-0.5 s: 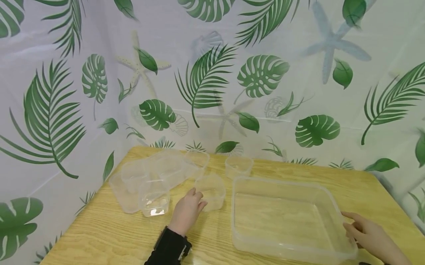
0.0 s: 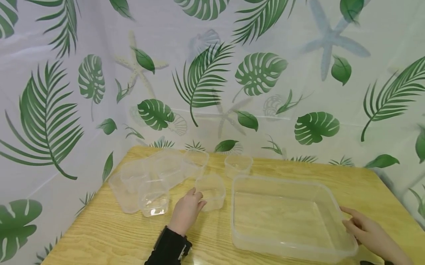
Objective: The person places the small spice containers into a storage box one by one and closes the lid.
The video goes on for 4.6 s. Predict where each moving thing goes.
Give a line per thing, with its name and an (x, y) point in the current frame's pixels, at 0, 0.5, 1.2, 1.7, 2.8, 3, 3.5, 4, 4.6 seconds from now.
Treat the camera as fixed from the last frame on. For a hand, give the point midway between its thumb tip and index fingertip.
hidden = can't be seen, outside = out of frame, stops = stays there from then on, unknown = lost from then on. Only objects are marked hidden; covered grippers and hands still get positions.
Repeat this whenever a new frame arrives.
small clear square container: (211, 191) (211, 192) (217, 175) (228, 178) (250, 202) (251, 206) (251, 215) (251, 221) (251, 226)
left hand: (211, 195) (212, 194) (219, 187) (228, 192) (244, 208) (245, 210) (246, 214) (247, 215) (247, 218)

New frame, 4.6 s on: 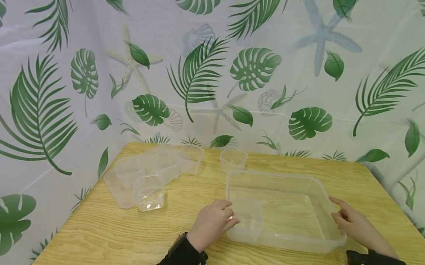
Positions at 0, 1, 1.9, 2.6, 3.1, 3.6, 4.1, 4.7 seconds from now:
small clear square container: (245, 219) (246, 214) (282, 215) (309, 219) (313, 219) (313, 218) (314, 222) (314, 222)
left hand: (241, 212) (266, 229) (306, 239) (332, 248) (334, 247) (337, 242) (303, 205) (236, 177)

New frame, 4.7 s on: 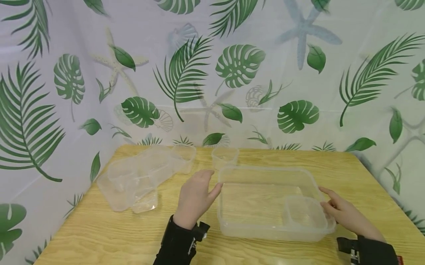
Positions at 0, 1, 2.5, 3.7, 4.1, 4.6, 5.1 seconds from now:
small clear square container: (143, 195) (145, 196) (158, 187) (241, 192) (242, 198) (244, 202) (244, 206)
left hand: (225, 174) (159, 181) (170, 178) (244, 188) (246, 194) (249, 196) (251, 199)

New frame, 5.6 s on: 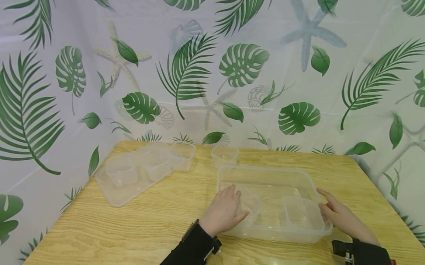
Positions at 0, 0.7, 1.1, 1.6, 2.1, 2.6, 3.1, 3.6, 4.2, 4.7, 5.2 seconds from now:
small clear square container: (244, 207) (245, 206) (248, 208) (250, 208) (254, 208) (269, 212) (272, 213) stops
left hand: (247, 195) (237, 194) (245, 193) (244, 197) (249, 200) (261, 203) (263, 205) (263, 205) (229, 174) (172, 163) (162, 169)

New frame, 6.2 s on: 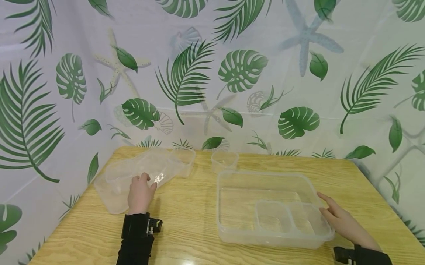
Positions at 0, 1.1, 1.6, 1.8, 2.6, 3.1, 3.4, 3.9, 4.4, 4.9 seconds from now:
small clear square container: (157, 170) (162, 166) (208, 166) (232, 179) (240, 201) (239, 205) (238, 209) (236, 209) (236, 208) (237, 212)
left hand: (165, 177) (171, 172) (208, 178) (227, 190) (235, 207) (235, 211) (235, 212) (249, 219) (251, 222) (250, 225)

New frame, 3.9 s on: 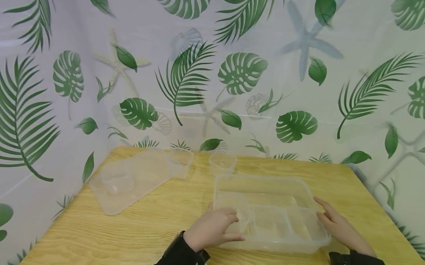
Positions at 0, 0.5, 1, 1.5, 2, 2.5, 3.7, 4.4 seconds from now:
small clear square container: (233, 211) (233, 211) (234, 214) (236, 217) stops
left hand: (246, 221) (249, 225) (247, 227) (248, 232) (248, 231) (220, 191) (118, 175) (121, 178)

